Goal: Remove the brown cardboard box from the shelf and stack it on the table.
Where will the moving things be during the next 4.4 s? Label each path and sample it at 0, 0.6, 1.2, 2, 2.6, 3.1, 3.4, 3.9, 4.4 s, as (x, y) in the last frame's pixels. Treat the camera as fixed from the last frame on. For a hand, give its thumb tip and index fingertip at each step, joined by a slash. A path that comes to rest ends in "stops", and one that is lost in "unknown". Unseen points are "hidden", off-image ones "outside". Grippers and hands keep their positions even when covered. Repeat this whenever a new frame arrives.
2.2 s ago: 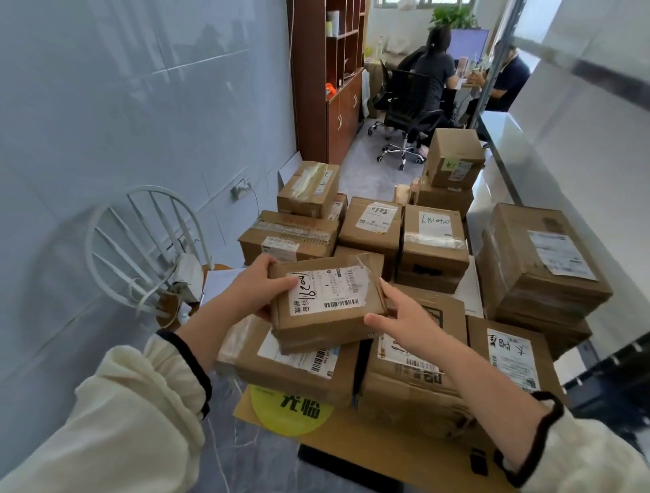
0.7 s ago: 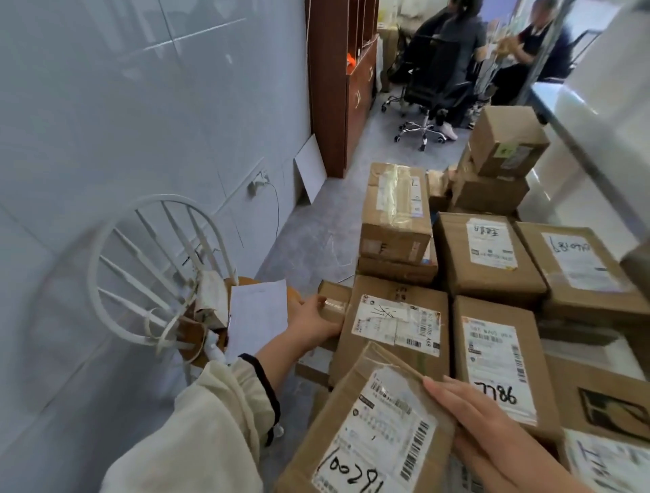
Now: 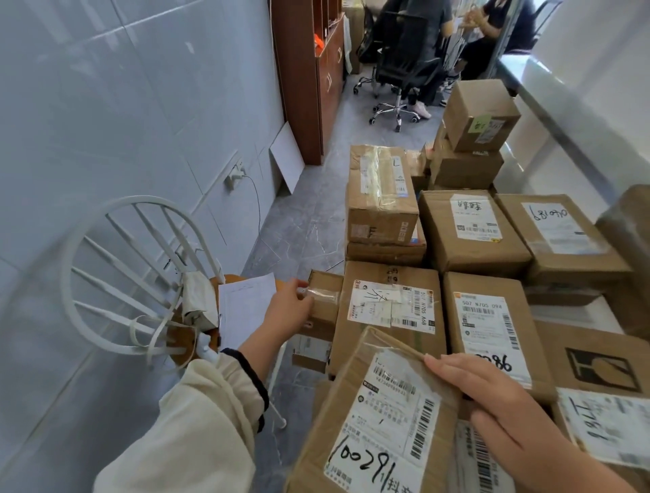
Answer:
cardboard box labeled 100291: (381, 422) (374, 435) (375, 450) outside (374, 440) (375, 433) (374, 412) (372, 393) (368, 441)
long taped cardboard box: (323, 303) (320, 304) (321, 279) (391, 283) (398, 294) (405, 299) stops
left hand: (311, 292)/(308, 282) (305, 287)/(305, 278) (288, 258)/(290, 254) (458, 298)/(458, 283) (345, 281)/(331, 287) (341, 314)/(339, 321) (341, 353)/(355, 357) (336, 338)/(344, 341) (470, 394)/(469, 308)
right hand: (467, 404)/(419, 352) (435, 412)/(418, 351) (435, 411)/(422, 352) (443, 406)/(431, 387) (443, 396)/(454, 365) (443, 385)/(448, 371) (426, 340)/(426, 346) (420, 332)/(413, 328) (549, 434)/(577, 371)

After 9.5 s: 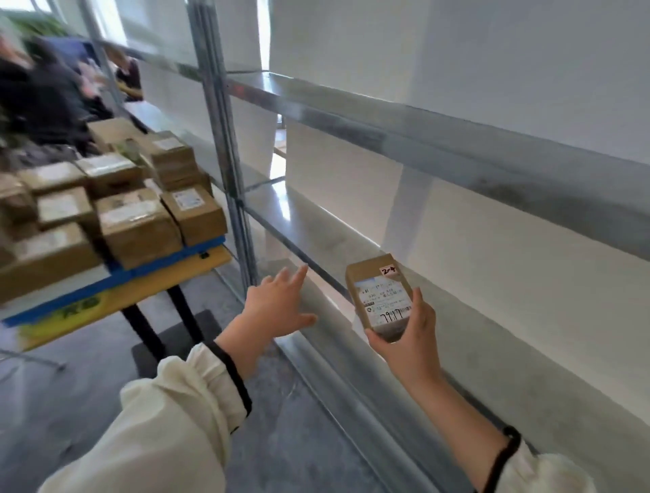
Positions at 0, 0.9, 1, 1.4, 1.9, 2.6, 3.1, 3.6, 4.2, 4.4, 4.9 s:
small cardboard box labeled 7919: (381, 296) (131, 191) (117, 186) (78, 176) (43, 179) (29, 189) stops
left hand: (320, 313)/(307, 256) (77, 224)/(44, 188) (60, 220)/(29, 185) (7, 191)/outside outside outside outside (5, 181)/outside (142, 192)/(152, 169) (209, 214)/(224, 185) (409, 323)/(433, 287)
right hand: (364, 333)/(417, 287) (122, 211)/(146, 171) (107, 204)/(132, 167) (63, 190)/(91, 159) (30, 191)/(51, 161) outside/(38, 176) outside/(38, 178) (48, 193)/(61, 151) (160, 219)/(191, 176) (228, 247)/(268, 203) (460, 396)/(547, 370)

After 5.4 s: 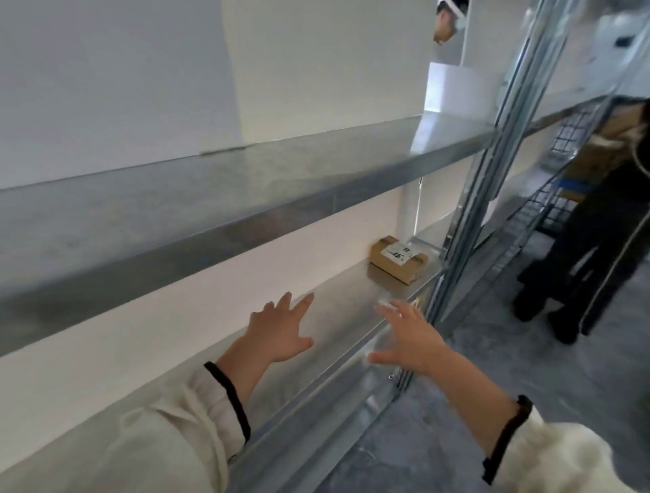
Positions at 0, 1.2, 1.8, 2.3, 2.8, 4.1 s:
small cardboard box with dark printed tape: (398, 259) (404, 249) (272, 331) outside hidden hidden
left hand: (316, 337)/(313, 288) (382, 264)/(367, 235) (208, 412)/(151, 380) unknown
right hand: (364, 355)/(379, 299) (409, 272)/(420, 242) (301, 361)/(285, 299) outside unknown

